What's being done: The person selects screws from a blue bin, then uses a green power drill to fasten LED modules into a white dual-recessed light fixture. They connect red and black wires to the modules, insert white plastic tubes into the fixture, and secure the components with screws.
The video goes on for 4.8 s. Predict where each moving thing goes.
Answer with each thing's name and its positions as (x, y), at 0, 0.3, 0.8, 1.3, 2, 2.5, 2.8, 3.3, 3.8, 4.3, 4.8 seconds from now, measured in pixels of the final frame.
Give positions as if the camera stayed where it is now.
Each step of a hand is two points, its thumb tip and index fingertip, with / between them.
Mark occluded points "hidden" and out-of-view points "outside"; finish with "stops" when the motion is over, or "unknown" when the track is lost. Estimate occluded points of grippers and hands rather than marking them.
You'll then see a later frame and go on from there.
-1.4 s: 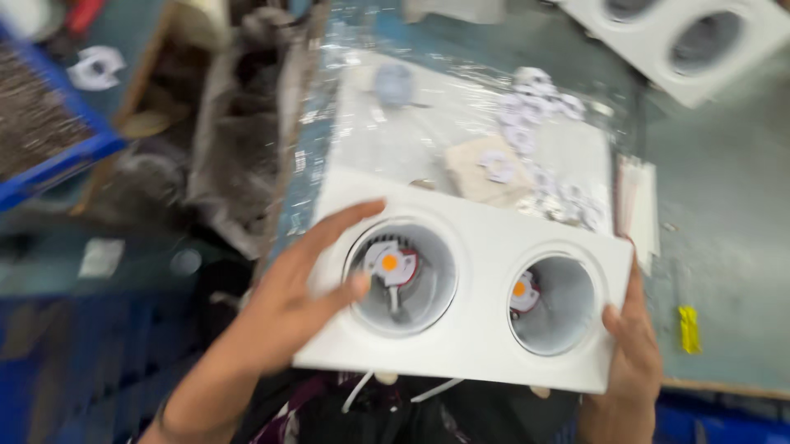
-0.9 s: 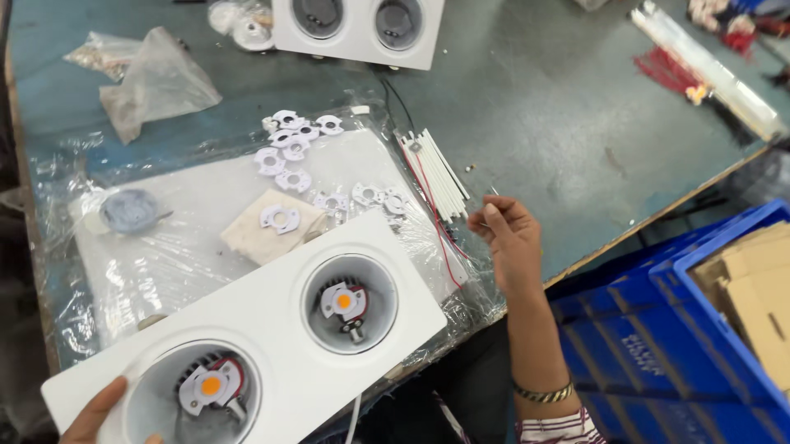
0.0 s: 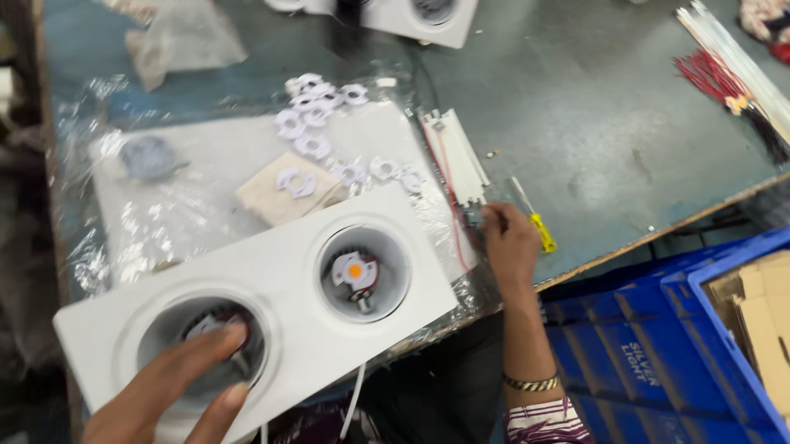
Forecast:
white dual-recessed light fixture with LED modules: (274, 314) (253, 314) stops
green power drill: (348, 17) (348, 17) hidden hidden hidden hidden hidden hidden hidden hidden outside
small black screw fastener: hidden hidden hidden (321, 293) (295, 352) (301, 338) (284, 321) (281, 316) (287, 317) hidden hidden
left hand: (247, 376)/(237, 332) (261, 381)/(250, 340) (254, 371)/(244, 333) (269, 342)/(267, 309) (255, 391)/(264, 376) (260, 374)/(260, 362) (259, 339)/(259, 324) (258, 344)/(251, 333) (254, 346)/(250, 346) (248, 314)/(246, 324) (232, 349)/(232, 356)
right hand: (484, 211)/(487, 208) (484, 219)/(488, 216) (496, 201)/(500, 202) (339, 282)/(343, 279) (328, 330)/(320, 315) (319, 315)/(324, 303) (310, 311)/(307, 300) (300, 310)/(299, 293) (298, 308)/(294, 286) (352, 166)/(339, 132) (382, 87)/(358, 76)

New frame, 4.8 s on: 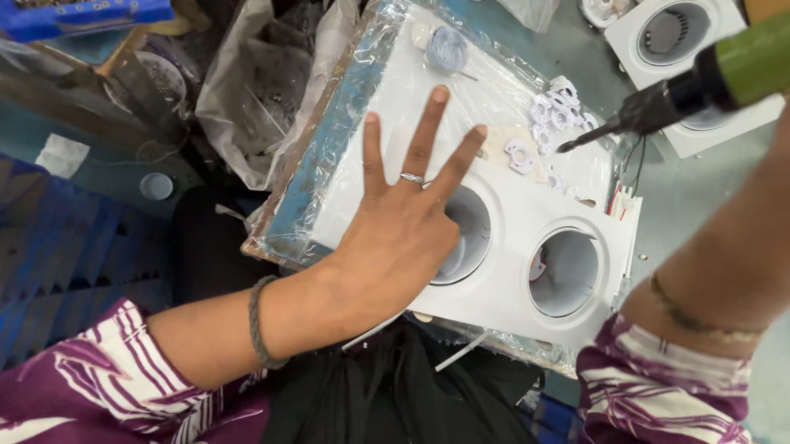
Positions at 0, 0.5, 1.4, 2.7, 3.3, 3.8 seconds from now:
green power drill: (728, 76) (677, 235) (644, 227) (657, 268) (648, 232) (635, 242)
left hand: (415, 246)/(414, 251) (418, 248)/(423, 246) (439, 252)/(436, 249) (440, 254)/(445, 246) (406, 321)/(396, 269) (412, 314)/(403, 265)
right hand: (776, 180)/(752, 155) outside/(751, 219) outside/(668, 204) outside/(647, 239) outside/(652, 222) outside/(654, 223)

